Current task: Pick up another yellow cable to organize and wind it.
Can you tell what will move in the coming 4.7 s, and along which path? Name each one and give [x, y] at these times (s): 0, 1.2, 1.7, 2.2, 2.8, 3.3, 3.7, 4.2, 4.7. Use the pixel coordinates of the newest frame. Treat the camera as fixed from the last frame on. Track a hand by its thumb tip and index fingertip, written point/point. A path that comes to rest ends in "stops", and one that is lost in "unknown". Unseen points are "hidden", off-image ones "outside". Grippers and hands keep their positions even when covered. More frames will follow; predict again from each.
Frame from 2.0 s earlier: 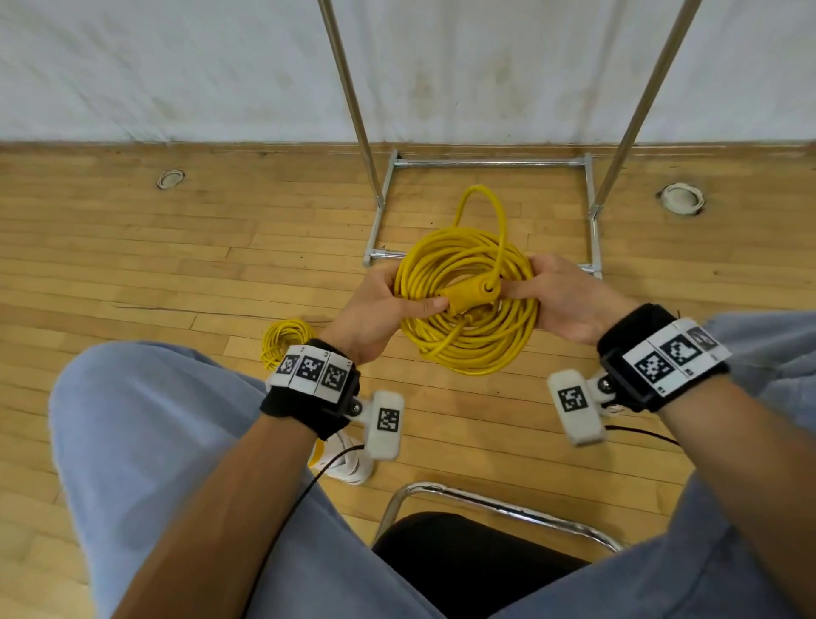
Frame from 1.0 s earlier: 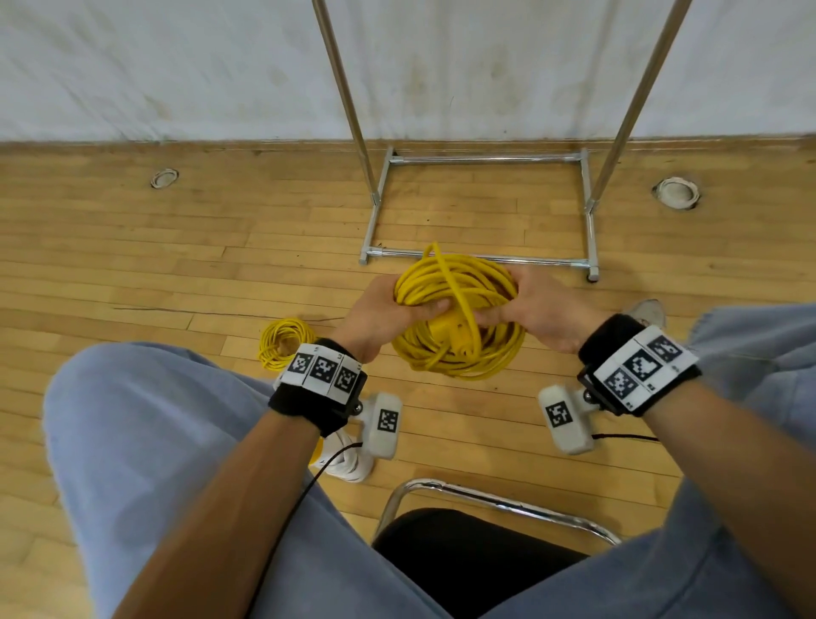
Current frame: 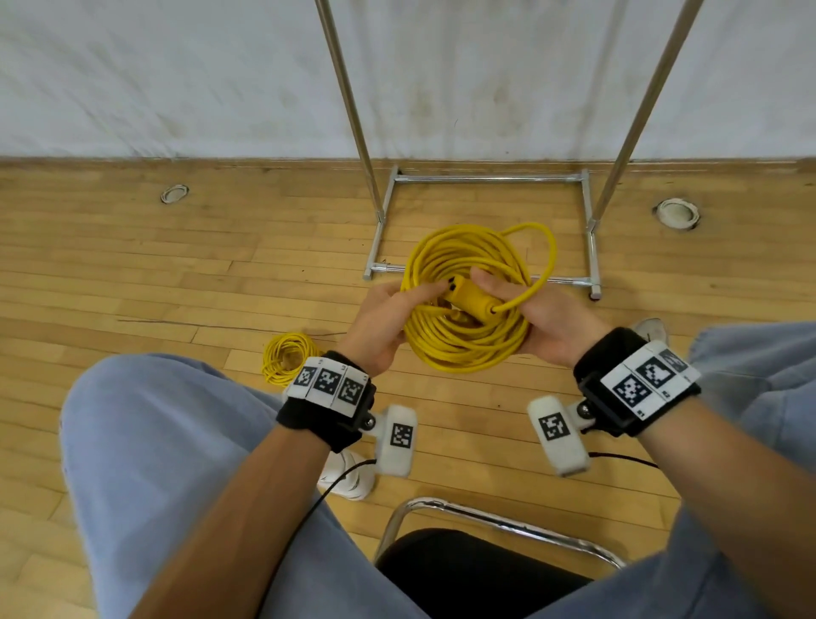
large coiled yellow extension cable: [467, 297] [472, 318] [471, 326] [470, 345] [479, 346] [470, 343] [465, 338] [468, 334] [464, 331]
left hand: [446, 286]/[443, 288] [444, 311]/[448, 303] [450, 313]/[456, 302] [448, 333]/[454, 326] [465, 340]/[460, 345] [459, 342]/[445, 333] [457, 340]/[442, 315] [450, 326]/[444, 309] [446, 323]/[444, 310]
right hand: [474, 272]/[458, 280] [458, 311]/[467, 291] [463, 319]/[461, 296] [454, 335]/[459, 308] [480, 325]/[484, 324] [458, 323]/[463, 310] [450, 334]/[459, 315] [449, 330]/[461, 308] [455, 322]/[463, 305]

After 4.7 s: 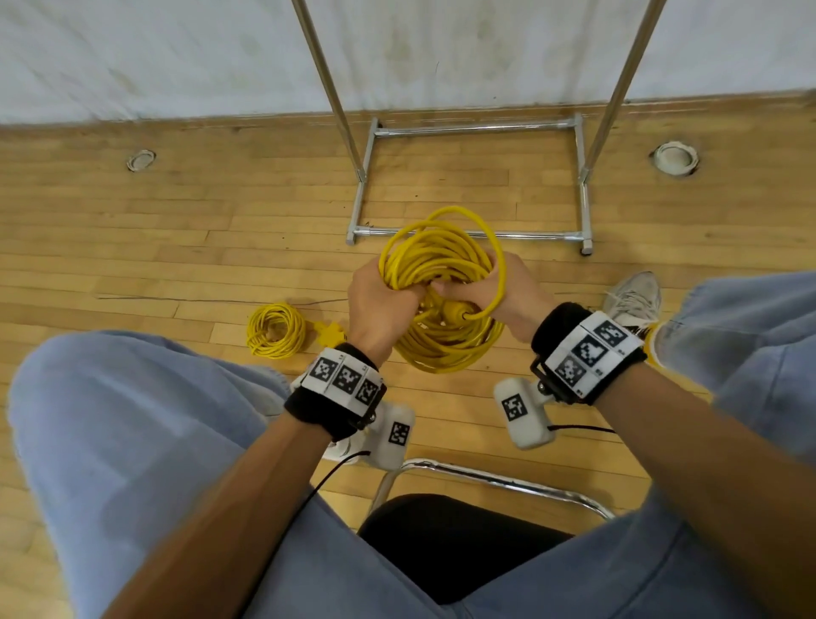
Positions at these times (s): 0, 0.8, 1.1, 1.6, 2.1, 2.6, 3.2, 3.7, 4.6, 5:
large coiled yellow extension cable: [441, 295] [440, 309] [443, 315] [447, 325] [443, 319] [441, 316] [433, 303] [430, 272] [403, 294] [395, 286]
left hand: [422, 288]/[419, 273] [431, 305]/[422, 286] [439, 302]/[430, 287] [442, 315]/[432, 303] [443, 309]/[429, 298] [435, 295]/[426, 289] [422, 280]/[416, 273] [409, 259]/[416, 249] [394, 274]/[382, 268] [378, 287]/[376, 283]
right hand: [430, 286]/[440, 267] [438, 312]/[434, 289] [440, 317]/[439, 297] [445, 326]/[447, 311] [437, 312]/[435, 297] [440, 315]/[437, 294] [434, 280]/[437, 258] [453, 276]/[430, 279] [548, 204]/[546, 198] [444, 215]/[451, 171]

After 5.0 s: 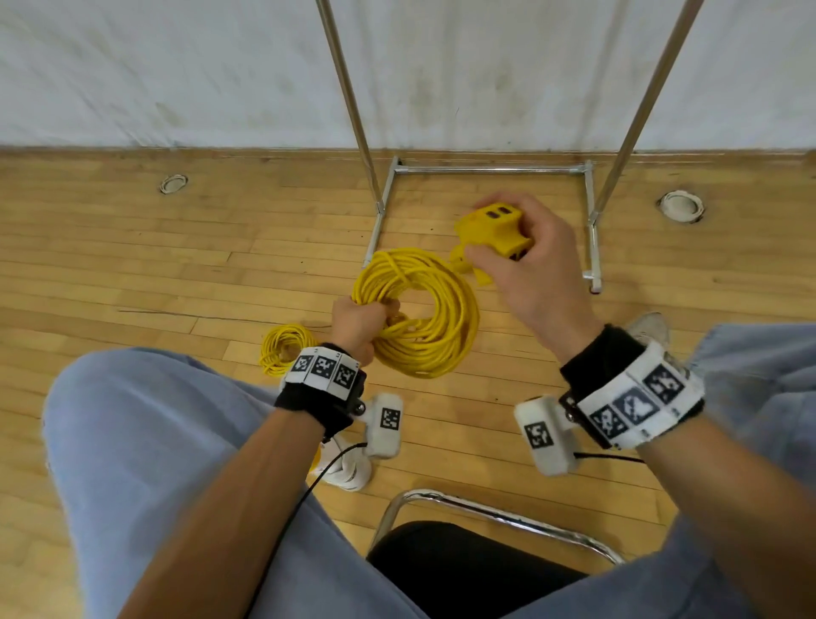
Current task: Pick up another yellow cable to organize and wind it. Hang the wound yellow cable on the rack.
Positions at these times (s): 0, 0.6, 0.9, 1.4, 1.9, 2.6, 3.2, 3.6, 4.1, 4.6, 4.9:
large coiled yellow extension cable: [417, 313] [389, 265] [417, 267] [427, 246] [508, 57] outside outside outside outside outside outside
left hand: [398, 312]/[397, 309] [367, 263]/[374, 268] [395, 260]/[397, 260] [409, 227]/[409, 227] outside/[486, 7] outside outside outside outside outside outside
right hand: [469, 250]/[478, 211] [463, 246]/[481, 275] [447, 279]/[476, 244] [446, 250]/[449, 242] [561, 2]/[548, 30] outside unknown

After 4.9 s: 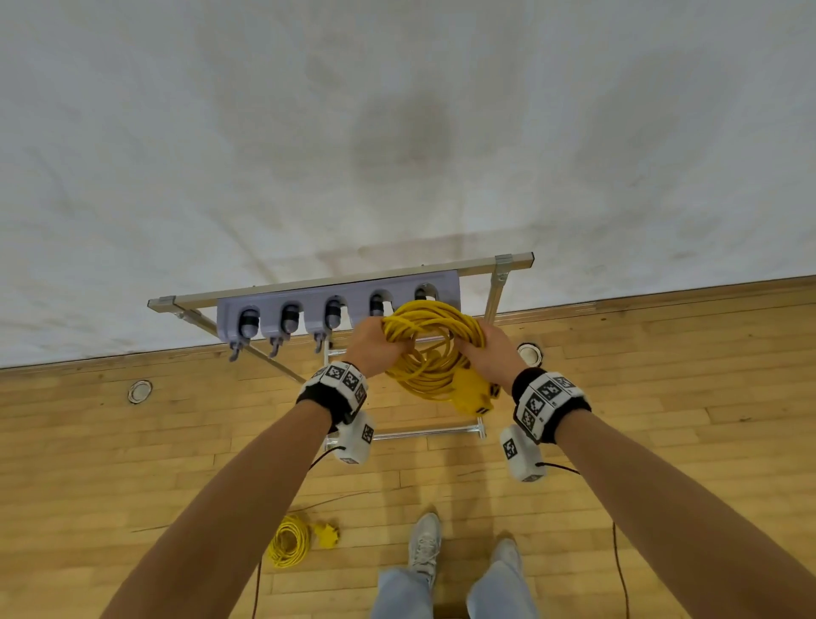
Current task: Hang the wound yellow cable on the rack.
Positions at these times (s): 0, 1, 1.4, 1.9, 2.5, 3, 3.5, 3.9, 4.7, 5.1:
large coiled yellow extension cable: [432, 350] [432, 341] [434, 341] [415, 353] stops
small coiled yellow extension cable: [288, 541] [288, 541] [288, 541] [288, 541] [288, 541] [288, 541] [288, 538] [283, 543] [166, 485] [221, 413]
left hand: [412, 345]/[399, 354] [392, 345]/[385, 324] [394, 350]/[391, 328] [326, 362]/[319, 336] outside [218, 591]/[200, 587] [279, 549]/[274, 558] [276, 549]/[275, 560] [152, 492]/[143, 492] [203, 415]/[194, 401]
right hand: [454, 338]/[456, 332] [460, 346]/[464, 334] [458, 352]/[470, 313] [376, 354]/[375, 313] [262, 542]/[264, 510] [272, 539]/[287, 501] [287, 536]/[292, 506] [279, 534]/[285, 510] [155, 466]/[195, 456] [221, 394]/[236, 400]

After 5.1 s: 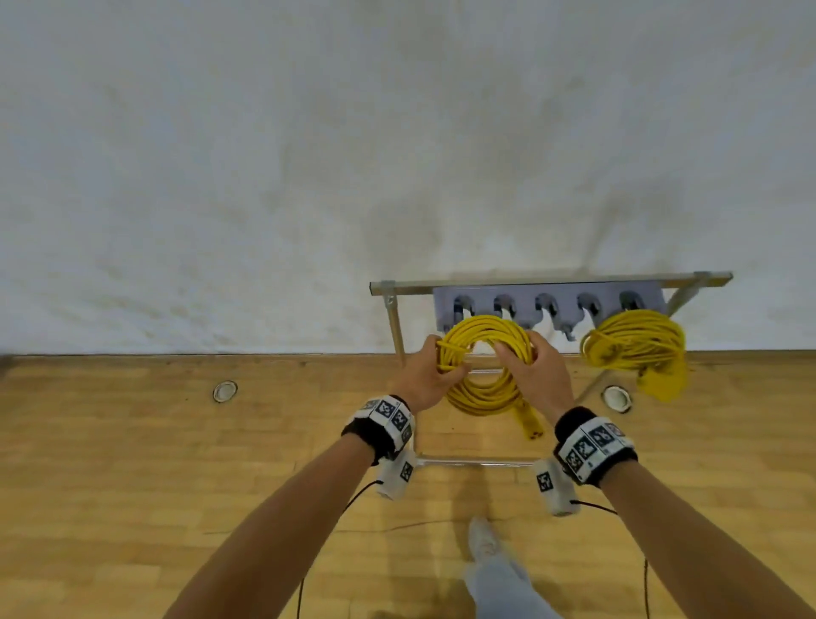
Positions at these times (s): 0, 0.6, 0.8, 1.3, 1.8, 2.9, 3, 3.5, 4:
small coiled yellow extension cable: [485, 365] [484, 342] [471, 345] [478, 339] [462, 340] stops
left hand: [467, 365]/[449, 356] [465, 344]/[452, 330] [454, 345]/[441, 332] [462, 338]/[448, 327] [447, 340]/[434, 325] [439, 353]/[436, 346] [441, 351]/[441, 345] [440, 352]/[437, 344] [443, 353]/[428, 335]
right hand: [495, 345]/[504, 353] [490, 328]/[496, 321] [477, 330]/[488, 317] [486, 327]/[496, 311] [469, 331]/[487, 313] [464, 360]/[483, 334] [466, 363]/[483, 335] [466, 363]/[486, 327] [470, 361]/[487, 326]

